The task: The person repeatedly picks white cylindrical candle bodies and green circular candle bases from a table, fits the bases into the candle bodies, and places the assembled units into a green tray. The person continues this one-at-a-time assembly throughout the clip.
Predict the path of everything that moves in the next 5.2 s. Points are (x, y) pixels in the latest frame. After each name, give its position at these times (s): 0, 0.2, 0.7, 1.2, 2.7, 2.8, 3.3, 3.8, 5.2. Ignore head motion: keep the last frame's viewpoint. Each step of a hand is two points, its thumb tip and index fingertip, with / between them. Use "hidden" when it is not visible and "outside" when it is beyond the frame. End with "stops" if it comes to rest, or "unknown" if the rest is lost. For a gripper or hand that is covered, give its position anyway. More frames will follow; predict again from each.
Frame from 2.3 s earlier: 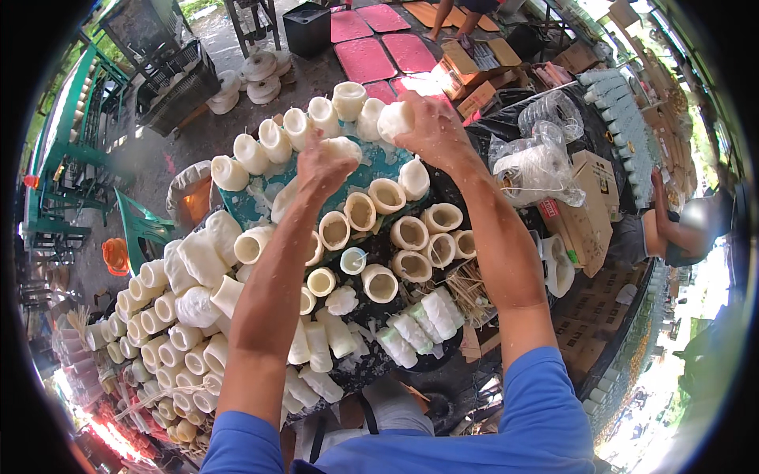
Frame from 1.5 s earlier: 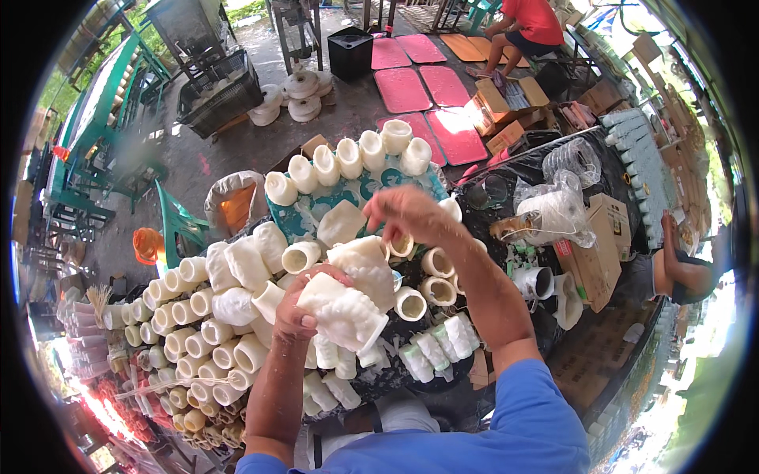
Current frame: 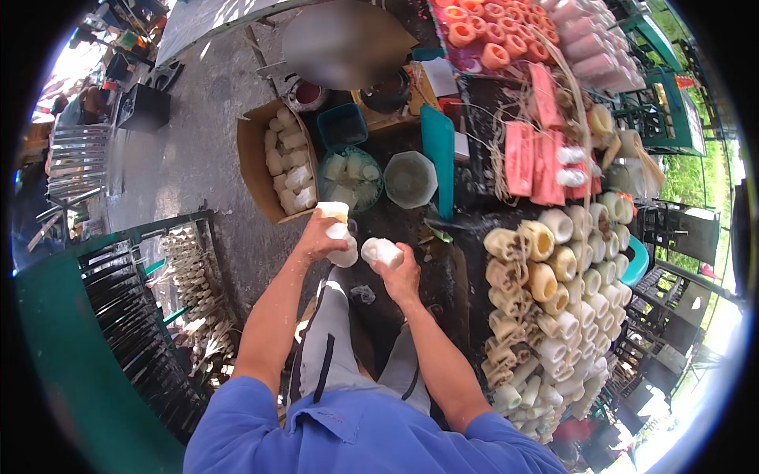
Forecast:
white candle mold: (343, 250) (340, 212) (407, 195) (405, 188) hidden hidden hidden hidden hidden
white candle mold: (333, 214) (342, 179) (414, 164) (412, 173) hidden hidden hidden hidden hidden
white candle mold: (382, 252) (371, 197) (419, 191) (416, 190) hidden hidden hidden hidden hidden
white candle mold: hidden hidden hidden hidden (538, 427) (539, 428) (569, 436) (560, 410) (566, 436)
white candle mold: (599, 372) (599, 372) (599, 372) (599, 372) (599, 372) (599, 370) (594, 362) (603, 365) (566, 439)
left hand: (344, 247)/(338, 225) (348, 207)/(347, 188) (412, 191)/(416, 175) (396, 194)/(408, 182) (594, 377)/(608, 374) (592, 372)/(608, 365) (590, 366)/(601, 358) (604, 368)/(612, 359) (574, 434)/(569, 431)
right hand: (376, 263)/(398, 244) (363, 204)/(380, 186) (413, 202)/(429, 190) (411, 195)/(423, 182) (528, 430)/(543, 422) (530, 433)/(544, 423) (563, 440)/(572, 433) (557, 409)/(566, 407) (571, 402)/(580, 404)

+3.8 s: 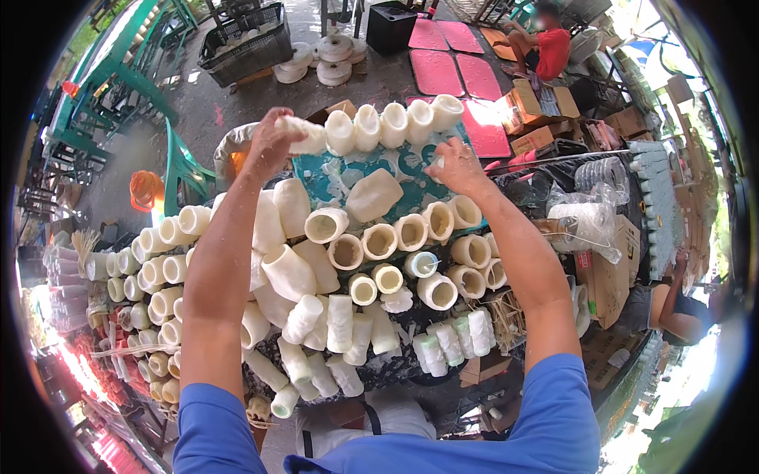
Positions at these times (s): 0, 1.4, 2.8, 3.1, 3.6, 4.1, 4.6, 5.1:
white candle mold: (439, 166) (370, 307) (224, 442) (218, 410) (212, 366) hidden hidden hidden
white candle mold: (302, 135) (322, 366) (236, 454) (229, 421) (218, 386) hidden hidden hidden
white candle mold: (445, 113) (445, 116) (219, 406) (222, 366) hidden hidden hidden hidden
left hand: (304, 135)/(293, 113) (286, 378)/(336, 326) (235, 456)/(231, 445) (229, 422)/(226, 414) (212, 382)/(211, 374) (219, 373)/(212, 368) (223, 433)/(219, 429) (153, 422)/(140, 415)
right hand: (436, 175)/(438, 149) (440, 126)/(447, 102) (225, 406)/(221, 392) (230, 368)/(222, 354) (216, 366)/(216, 354) (233, 366)/(224, 357) (236, 466)/(228, 453) (343, 186)/(368, 159)

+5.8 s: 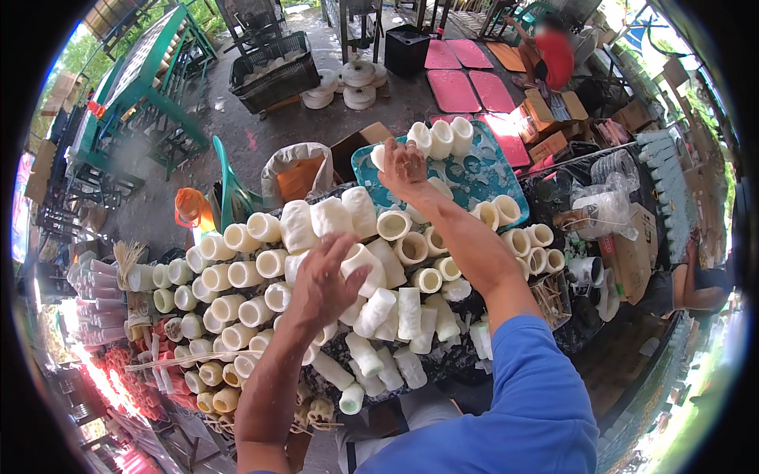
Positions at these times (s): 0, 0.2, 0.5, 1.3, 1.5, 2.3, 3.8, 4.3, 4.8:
white candle mold: (385, 156) (374, 174) (362, 206) (379, 246) (352, 304) (335, 237) (280, 371) outside (231, 438)
white candle mold: (419, 140) (419, 140) (416, 153) (393, 198) (363, 249) hidden (292, 394) outside (230, 432)
white candle mold: (440, 139) (440, 139) (440, 139) (440, 139) (432, 158) (391, 250) (311, 428) outside (238, 425)
white candle mold: (461, 135) (461, 135) (461, 135) (461, 135) (461, 135) (461, 135) (364, 323) (255, 460) (230, 411)
left hand: (367, 270)/(353, 237) (382, 195)/(365, 155) (370, 206)/(366, 188) (369, 267)/(384, 221) (347, 334)/(361, 278) (339, 257)/(357, 231) (280, 410)/(285, 390) outside/(257, 470) (230, 430)/(234, 429)
right hand: (383, 168)/(390, 144) (384, 184)/(381, 147) (406, 144)/(421, 122) (402, 137)/(401, 125) (429, 138)/(433, 121) (373, 285)/(408, 243) (372, 343)/(362, 284) (252, 470)/(243, 450) (229, 419)/(227, 411)

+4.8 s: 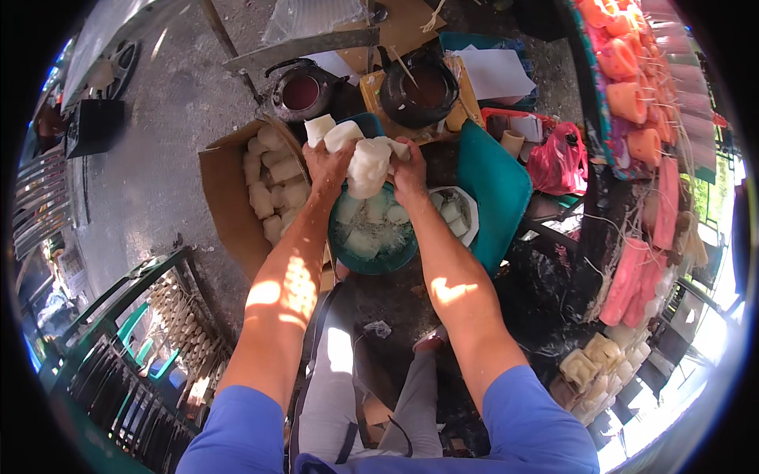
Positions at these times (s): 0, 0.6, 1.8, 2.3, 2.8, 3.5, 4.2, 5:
white candle mold: (319, 130) (315, 132) (354, 192) (372, 158) (366, 149) (367, 149) (370, 149) (392, 164)
white candle mold: (344, 136) (343, 139) (338, 145) (339, 152) stops
left hand: (357, 143)/(344, 139) (358, 142)/(334, 137) (368, 198)/(350, 183) (369, 187)/(360, 181) (425, 319)/(417, 302) (424, 325)/(416, 309) (425, 318)/(416, 304) (429, 319)/(418, 304)
right hand: (385, 149)/(396, 141) (377, 128)/(362, 136) (337, 160)/(351, 135) (354, 163)/(367, 149) (372, 158)/(375, 153) (377, 225)/(379, 215) (374, 155)/(373, 149) (389, 182)/(411, 157)

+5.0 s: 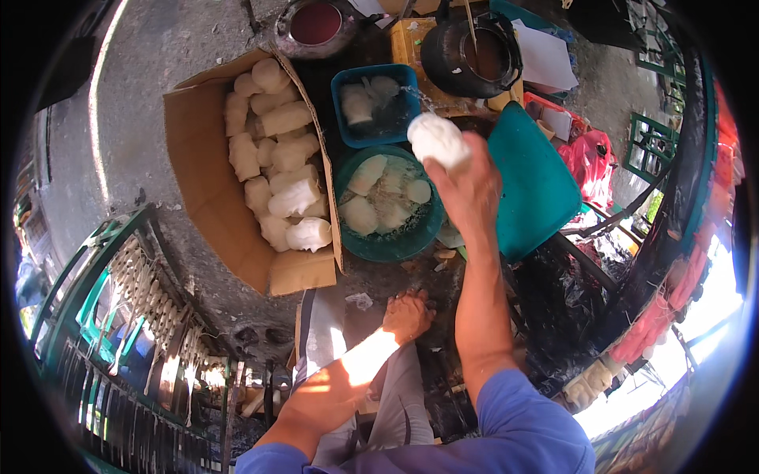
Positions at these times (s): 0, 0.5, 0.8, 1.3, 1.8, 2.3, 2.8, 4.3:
white candle mold: (436, 141) (400, 173) (400, 173) (400, 173) hidden hidden hidden hidden
left hand: (433, 315)/(420, 294) (418, 316)/(412, 300) (425, 317)/(418, 300) (411, 305)/(400, 288) (371, 311)/(360, 283) (359, 359)/(369, 326) (392, 388)/(384, 365) (417, 375)/(409, 359)
right hand: (428, 162)/(459, 137) (398, 205)/(410, 185) (389, 208)/(392, 188) (406, 251)/(416, 221) (405, 343)/(409, 338) (423, 394)/(420, 391) (399, 408)/(394, 410) (443, 439)/(442, 435)

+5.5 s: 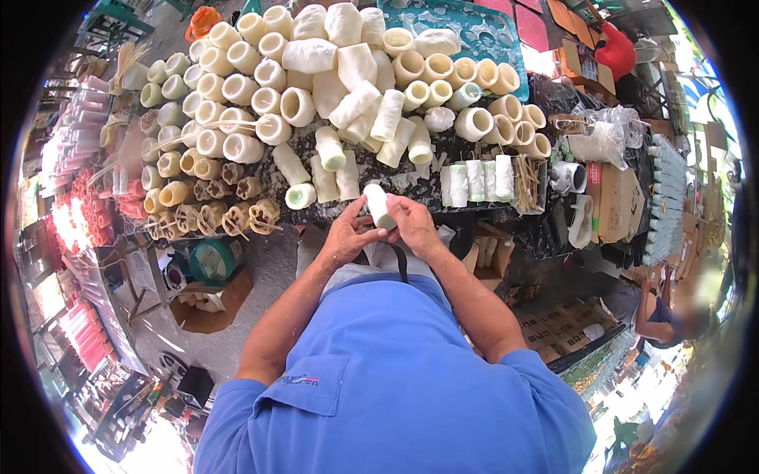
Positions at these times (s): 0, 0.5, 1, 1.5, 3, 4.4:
slim white mold with green end: (378, 205) (375, 200) (375, 198) (369, 201) (384, 193) (358, 199)
left hand: (377, 219)/(362, 192) (367, 205)/(367, 194) (368, 210)/(365, 195) (371, 213)/(360, 194) (377, 199)/(376, 186) (344, 195)/(353, 179)
right hand: (385, 202)/(383, 196) (382, 203)/(376, 204) (381, 203)/(377, 202) (374, 206)/(373, 206) (391, 195)/(388, 185) (372, 199)/(370, 177)

